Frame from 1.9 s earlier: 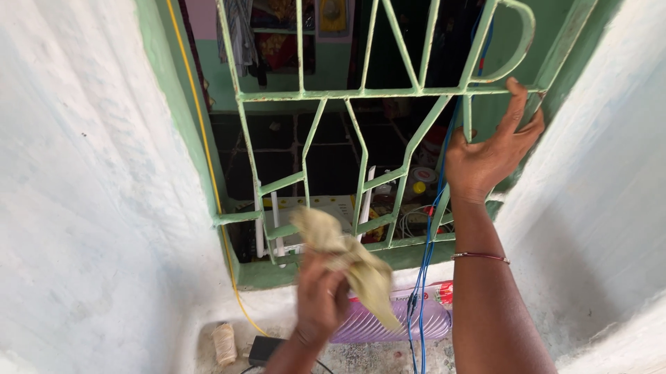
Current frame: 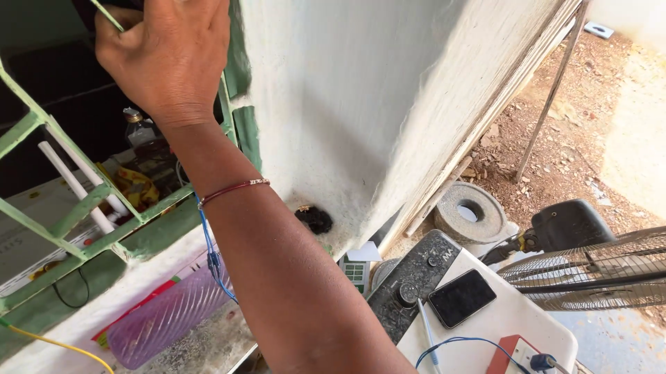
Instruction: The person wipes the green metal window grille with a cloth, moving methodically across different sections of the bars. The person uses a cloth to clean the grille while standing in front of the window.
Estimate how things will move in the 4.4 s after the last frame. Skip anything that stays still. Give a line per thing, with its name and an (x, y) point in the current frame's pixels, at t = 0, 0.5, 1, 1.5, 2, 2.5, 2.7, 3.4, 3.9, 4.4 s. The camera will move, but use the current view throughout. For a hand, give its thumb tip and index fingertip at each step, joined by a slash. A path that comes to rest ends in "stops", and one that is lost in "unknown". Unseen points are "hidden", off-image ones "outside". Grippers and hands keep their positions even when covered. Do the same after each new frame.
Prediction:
right hand: (110, 11)/outside (217, 40)/outside (228, 48)/outside (238, 54)/outside (235, 55)/outside (237, 55)/outside (235, 57)/outside (233, 61)/outside (238, 64)/outside (232, 62)/outside

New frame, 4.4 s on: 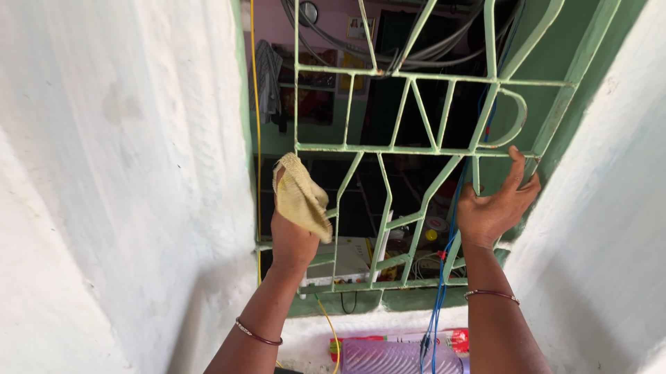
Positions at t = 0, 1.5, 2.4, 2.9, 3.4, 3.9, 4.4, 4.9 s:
yellowish cleaning cloth: (300, 197) (360, 228) (528, 114) (544, 116) (580, 152) (549, 119) (595, 158) (540, 178)
left hand: (317, 201)/(297, 177) (301, 215)/(270, 179) (305, 197)/(300, 182) stops
right hand: (472, 186)/(514, 148) (388, 230)/(401, 204) (492, 124)/(556, 105) (536, 115)/(559, 105) (561, 138)/(590, 131) (535, 130)/(547, 107) (575, 148)/(598, 146) (530, 173)/(557, 159)

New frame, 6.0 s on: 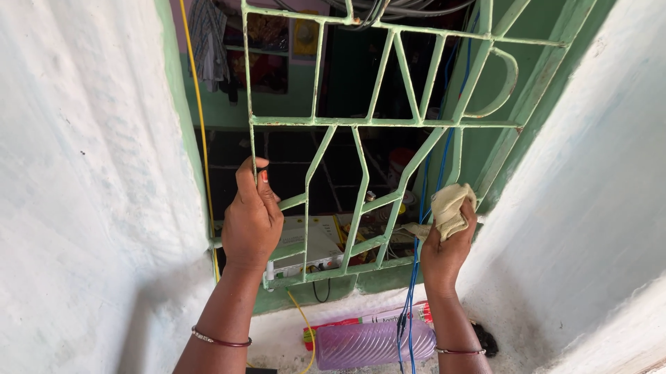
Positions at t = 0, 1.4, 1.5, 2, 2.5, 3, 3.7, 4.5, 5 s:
yellowish cleaning cloth: (450, 210) (394, 227) (394, 229) (398, 235) (398, 245) (396, 242) (397, 233) (390, 287) (310, 270)
left hand: (266, 178)/(259, 162) (267, 174)/(260, 159) (267, 174)/(260, 160) (268, 175)/(262, 159) (270, 175)/(264, 158) (269, 173)/(262, 157) (291, 346)/(289, 312) outside (269, 301)/(244, 259)
right hand: (436, 222)/(461, 200) (381, 234)/(381, 223) (383, 235)/(381, 225) (384, 237)/(382, 228) (382, 244)/(381, 237) (380, 244)/(378, 238) (381, 234)/(384, 228) (374, 287)/(400, 268) (301, 287)/(318, 264)

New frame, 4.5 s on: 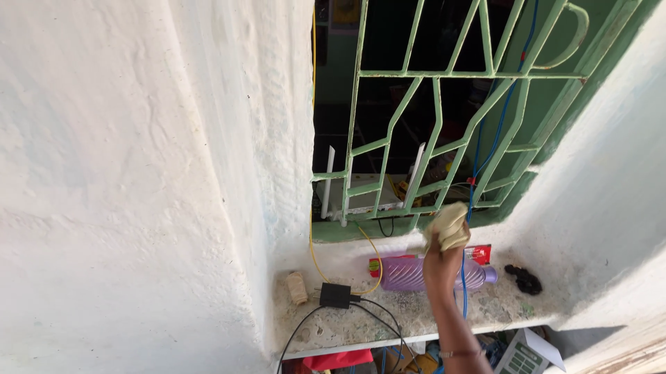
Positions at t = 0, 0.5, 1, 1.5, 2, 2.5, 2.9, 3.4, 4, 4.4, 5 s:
yellowish cleaning cloth: (448, 226) (380, 209) (386, 185) (371, 186) (361, 179) (384, 200) (385, 207) (400, 241) (415, 229) (446, 233) (457, 216)
left hand: (328, 368)/(327, 349) (362, 222)/(344, 188) (357, 128)/(354, 124) (350, 123)/(359, 112) (356, 131)/(348, 107) (357, 131)/(353, 116) (359, 134)/(350, 126) (354, 139)/(349, 136) stops
right hand: (434, 226)/(458, 212) (372, 224)/(386, 205) (387, 209)/(392, 174) (364, 211)/(368, 179) (356, 203)/(362, 178) (385, 222)/(392, 205) (377, 193)/(377, 209) (391, 233)/(408, 230) (409, 232)/(422, 210) (442, 235)/(452, 222) (452, 225)/(467, 203)

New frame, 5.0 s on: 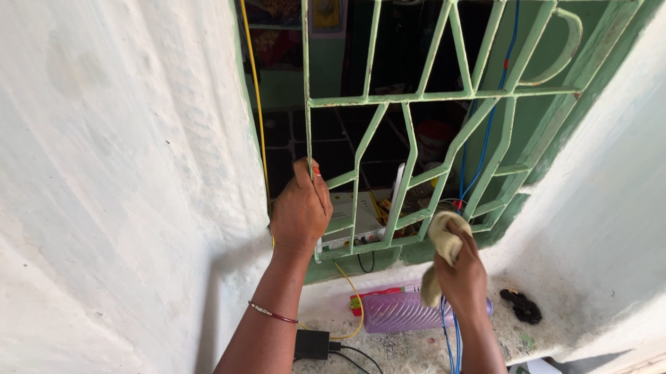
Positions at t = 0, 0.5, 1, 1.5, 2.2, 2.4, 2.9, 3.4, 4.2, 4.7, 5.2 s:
yellowish cleaning cloth: (444, 244) (444, 270) (472, 241) (487, 217) (509, 186) (501, 193) (513, 140) (482, 178) (429, 193) (417, 238) (419, 226)
right hand: (439, 254)/(454, 228) (447, 272)/(458, 256) (468, 251)/(476, 228) (481, 235)/(487, 204) (499, 193)/(510, 162) (495, 200)/(509, 167) (509, 119)/(516, 110) (491, 154)/(491, 156) (439, 183)/(438, 174) (415, 233)/(418, 227) (408, 235)/(427, 213)

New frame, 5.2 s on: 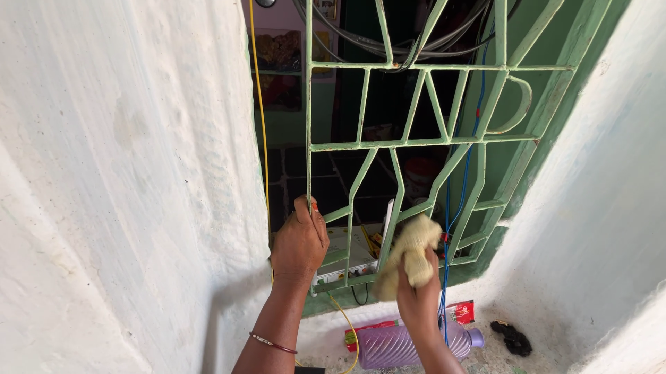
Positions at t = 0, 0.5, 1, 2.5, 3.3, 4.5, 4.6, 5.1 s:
yellowish cleaning cloth: (412, 252) (381, 263) (356, 266) (434, 344) (409, 258) (366, 282) (347, 280) (362, 280)
left hand: (315, 209)/(310, 206) (315, 209)/(310, 204) (315, 209)/(310, 204) (327, 229)/(313, 208) (322, 373)/(320, 344) (314, 265)/(316, 249) stops
right hand: (402, 261)/(419, 241) (379, 277)/(392, 248) (341, 285)/(350, 264) (466, 324)/(443, 312) (394, 284)/(393, 257) (363, 292)/(363, 268) (348, 289)/(344, 270) (357, 281)/(356, 261)

